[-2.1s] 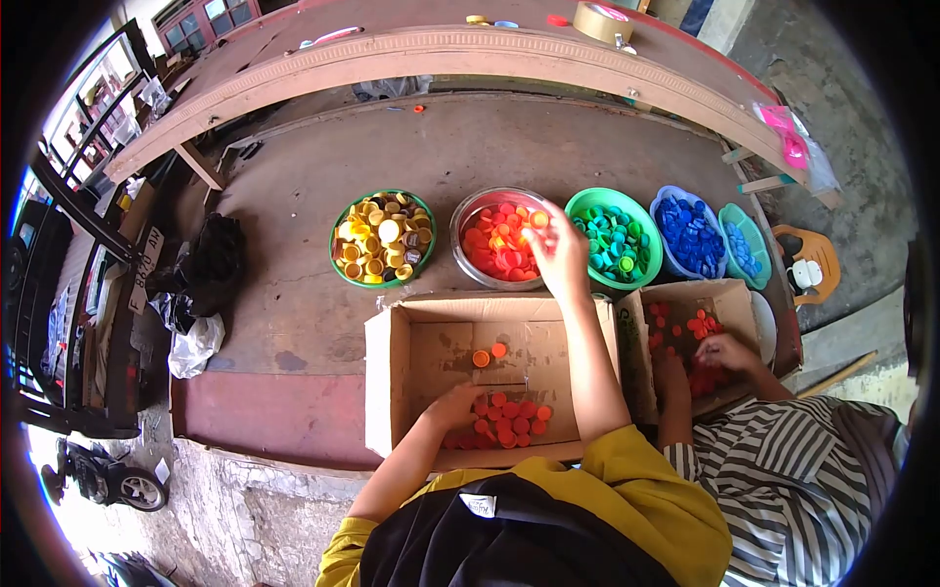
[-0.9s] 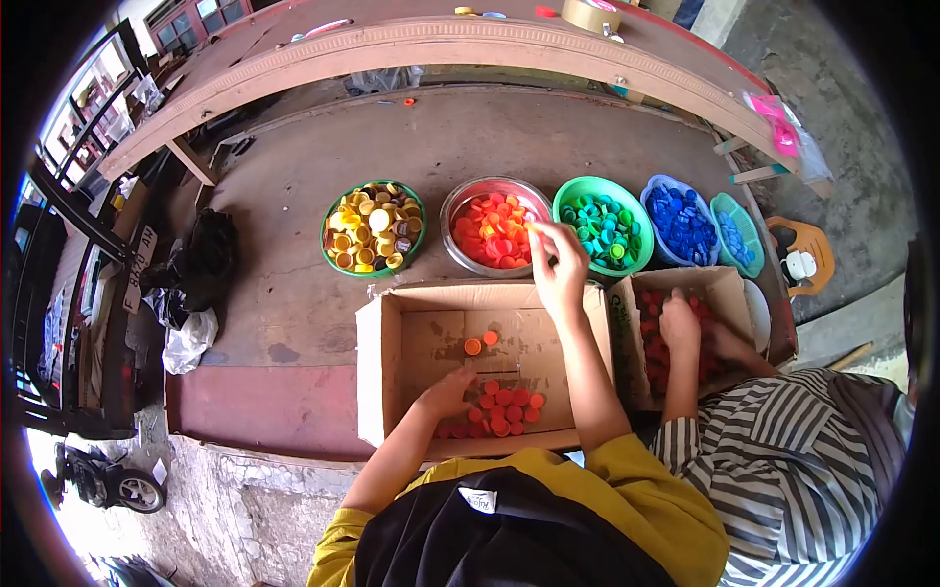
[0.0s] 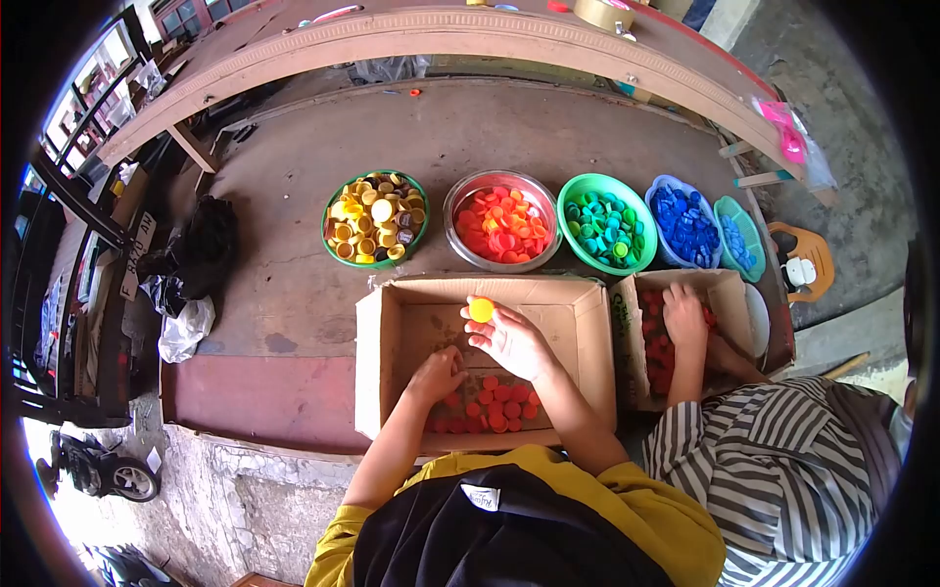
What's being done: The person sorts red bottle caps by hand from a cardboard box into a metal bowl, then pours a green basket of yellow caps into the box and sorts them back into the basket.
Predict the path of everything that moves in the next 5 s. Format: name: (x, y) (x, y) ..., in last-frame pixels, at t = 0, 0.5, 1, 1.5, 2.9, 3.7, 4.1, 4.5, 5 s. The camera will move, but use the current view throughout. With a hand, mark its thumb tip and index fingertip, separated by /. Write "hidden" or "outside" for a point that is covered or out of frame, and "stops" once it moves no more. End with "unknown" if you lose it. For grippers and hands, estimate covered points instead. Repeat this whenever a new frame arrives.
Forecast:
yellow-orange bottle cap: (480, 310) (541, 220) hidden hidden hidden hidden hidden hidden hidden
red-orange bottle cap: (490, 332) (490, 332) (489, 333) (509, 313) hidden hidden hidden hidden hidden
red bottle cap: hidden hidden hidden hidden hidden hidden (495, 368) (534, 243) hidden
left hand: (464, 377)/(457, 364) (468, 379)/(461, 365) (470, 375)/(464, 359) (451, 405)/(454, 389) (505, 257)/(502, 238) (462, 401)/(464, 374) (449, 412)/(455, 391) (428, 410)/(432, 390) (435, 390)/(437, 378)
right hand: (499, 315)/(472, 300) (538, 235)/(552, 208) (490, 339)/(484, 321) (500, 320)/(503, 303) (514, 389)/(509, 381) (513, 384)/(512, 379) (480, 384)/(493, 373) (515, 247)/(535, 236) (492, 398)/(483, 375)

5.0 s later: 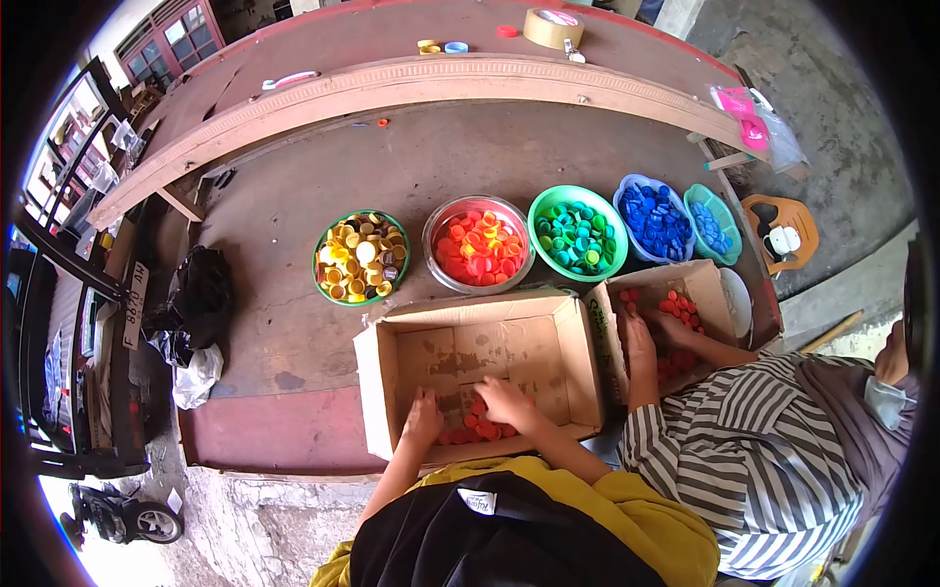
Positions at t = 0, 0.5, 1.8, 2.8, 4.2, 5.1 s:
left hand: (434, 407)/(435, 396) (452, 392)/(446, 379) (437, 418)/(439, 397) (460, 390)/(458, 372) (457, 436)/(464, 416) (453, 321)/(452, 320)
right hand: (487, 409)/(476, 389) (487, 407)/(481, 401) (485, 384)/(487, 379) (522, 401)/(520, 387) (493, 329)/(510, 304) (522, 427)/(525, 413)

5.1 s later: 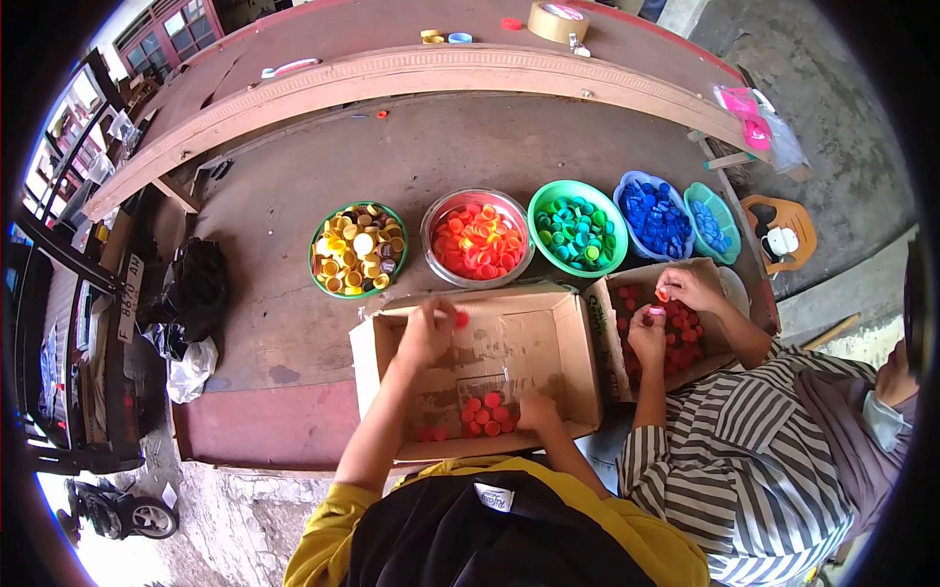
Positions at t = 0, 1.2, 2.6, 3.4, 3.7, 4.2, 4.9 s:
left hand: (452, 315)/(451, 314) (465, 435)/(463, 416) (474, 404)/(472, 392) (473, 427)/(475, 410) (480, 439)/(485, 425) (490, 426)/(485, 417) (468, 362)/(468, 363)
right hand: (519, 423)/(523, 409) (514, 404)/(514, 398) (479, 378)/(483, 365) (489, 271)/(506, 254) (488, 290)/(513, 246) (512, 331)/(517, 316) (477, 361)/(473, 351)

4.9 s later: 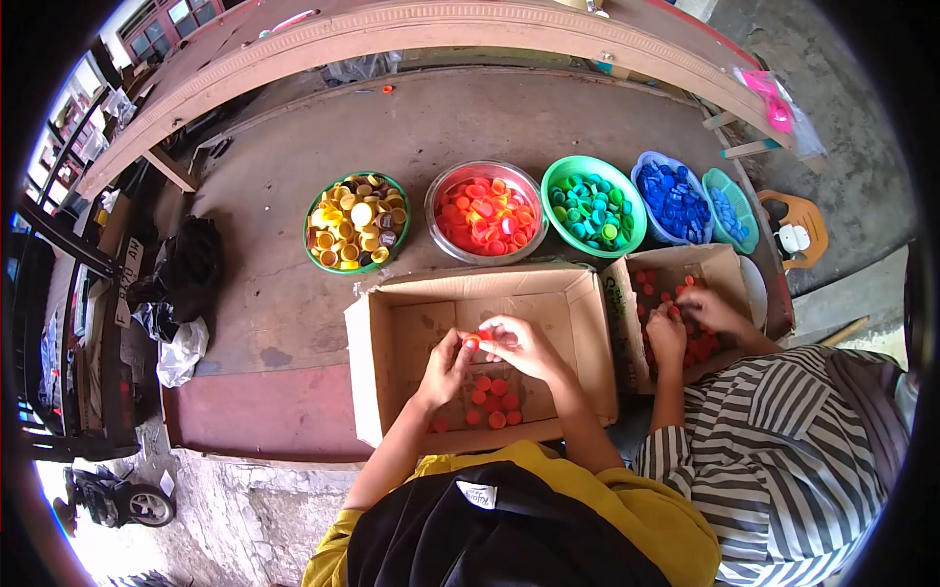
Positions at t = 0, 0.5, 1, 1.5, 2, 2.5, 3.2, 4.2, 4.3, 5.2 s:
orange bottle cap: (468, 338) (447, 326) (484, 309) hidden hidden hidden hidden hidden hidden hidden
yellow-orange bottle cap: hidden hidden hidden hidden (489, 379) (468, 341) (489, 232) hidden hidden hidden
red bottle cap: hidden hidden hidden hidden hidden (472, 363) (456, 345) (507, 225) hidden hidden
left hand: (473, 344)/(473, 346) (448, 324)/(447, 322) (490, 368)/(483, 344) (486, 404)/(489, 393) (488, 373)/(489, 363) (468, 339)/(471, 335) (446, 320)/(467, 322) (477, 393)/(484, 381) (478, 391)/(485, 378) (490, 404)/(503, 381)
right hand: (484, 343)/(480, 331) (477, 264)/(492, 225) (486, 310)/(482, 305) (508, 227)/(515, 199) (496, 369)/(491, 353) (471, 361)/(468, 334) (481, 272)/(489, 234) (508, 243)/(520, 209) (505, 262)/(518, 219) (493, 236)/(500, 215)

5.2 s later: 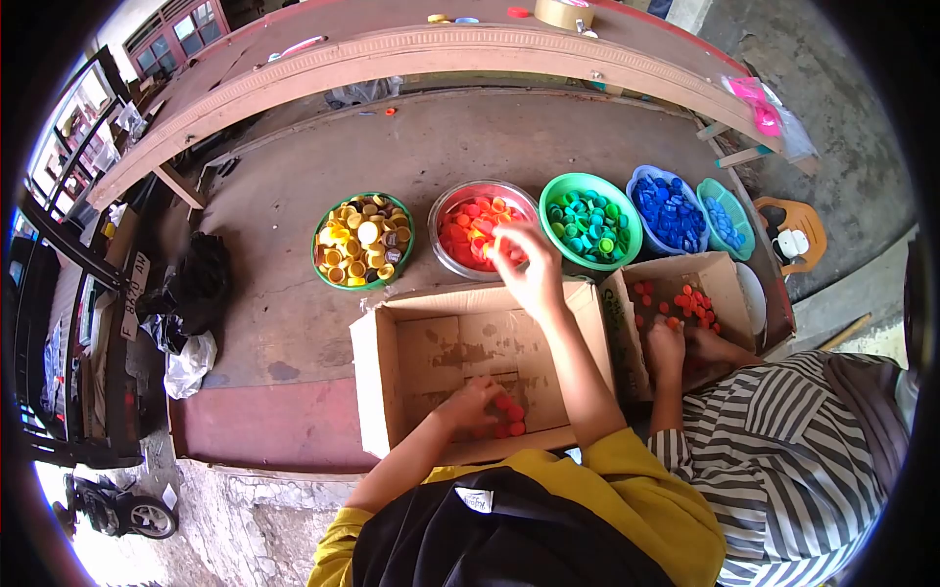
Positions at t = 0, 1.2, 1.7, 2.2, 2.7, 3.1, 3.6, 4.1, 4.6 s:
red bottle cap: hidden hidden hidden hidden hidden hidden (488, 352) (490, 280) hidden
left hand: (493, 416)/(506, 393) (470, 347)/(476, 336) (497, 420)/(513, 401) (500, 378)/(501, 365) (460, 340)/(481, 339) (500, 428)/(514, 408) (495, 366)/(486, 349) (482, 358)/(476, 340) (497, 423)/(508, 408)
right hand: (492, 252)/(498, 232) (476, 342)/(474, 325) (502, 275)/(513, 237) (486, 349)/(485, 326) (467, 334)/(463, 313) (510, 265)/(532, 216) (501, 327)/(502, 306) (480, 291)/(488, 267) (477, 302)/(478, 270)

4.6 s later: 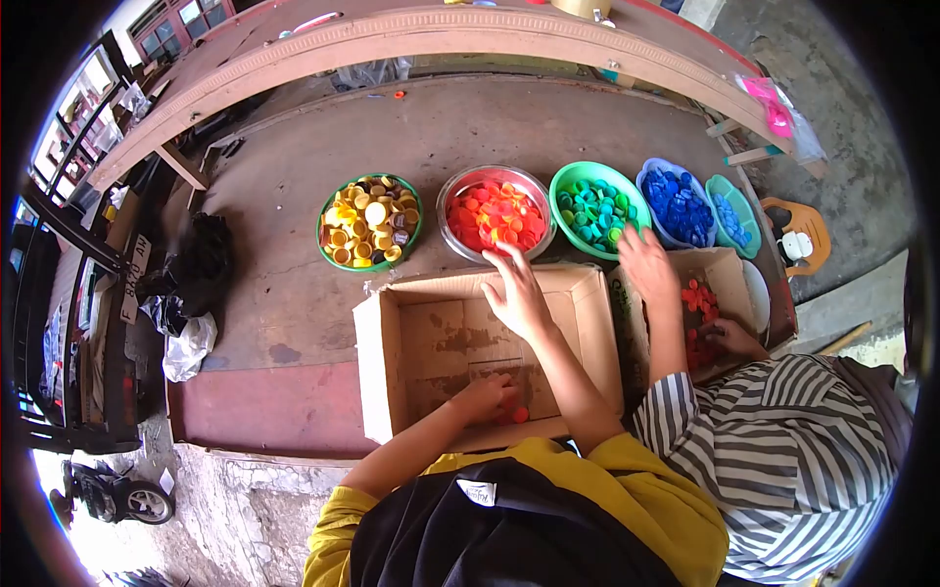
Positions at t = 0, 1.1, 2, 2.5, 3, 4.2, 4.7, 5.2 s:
red bottle cap: hidden hidden hidden hidden (512, 350) (425, 279) hidden hidden
left hand: (501, 410)/(513, 395) (505, 396)/(514, 372) (506, 416)/(512, 403) (506, 418)/(510, 409) (508, 361)/(505, 349) (470, 421)/(477, 402) (446, 406)/(446, 383) (449, 400)/(445, 389)
right hand: (487, 284)/(489, 251) (522, 222)/(524, 215) (515, 388)/(517, 371) (509, 381)/(510, 367) (511, 355)/(509, 343) (416, 287)/(414, 265) (502, 264)/(506, 247) (523, 413)/(521, 404)

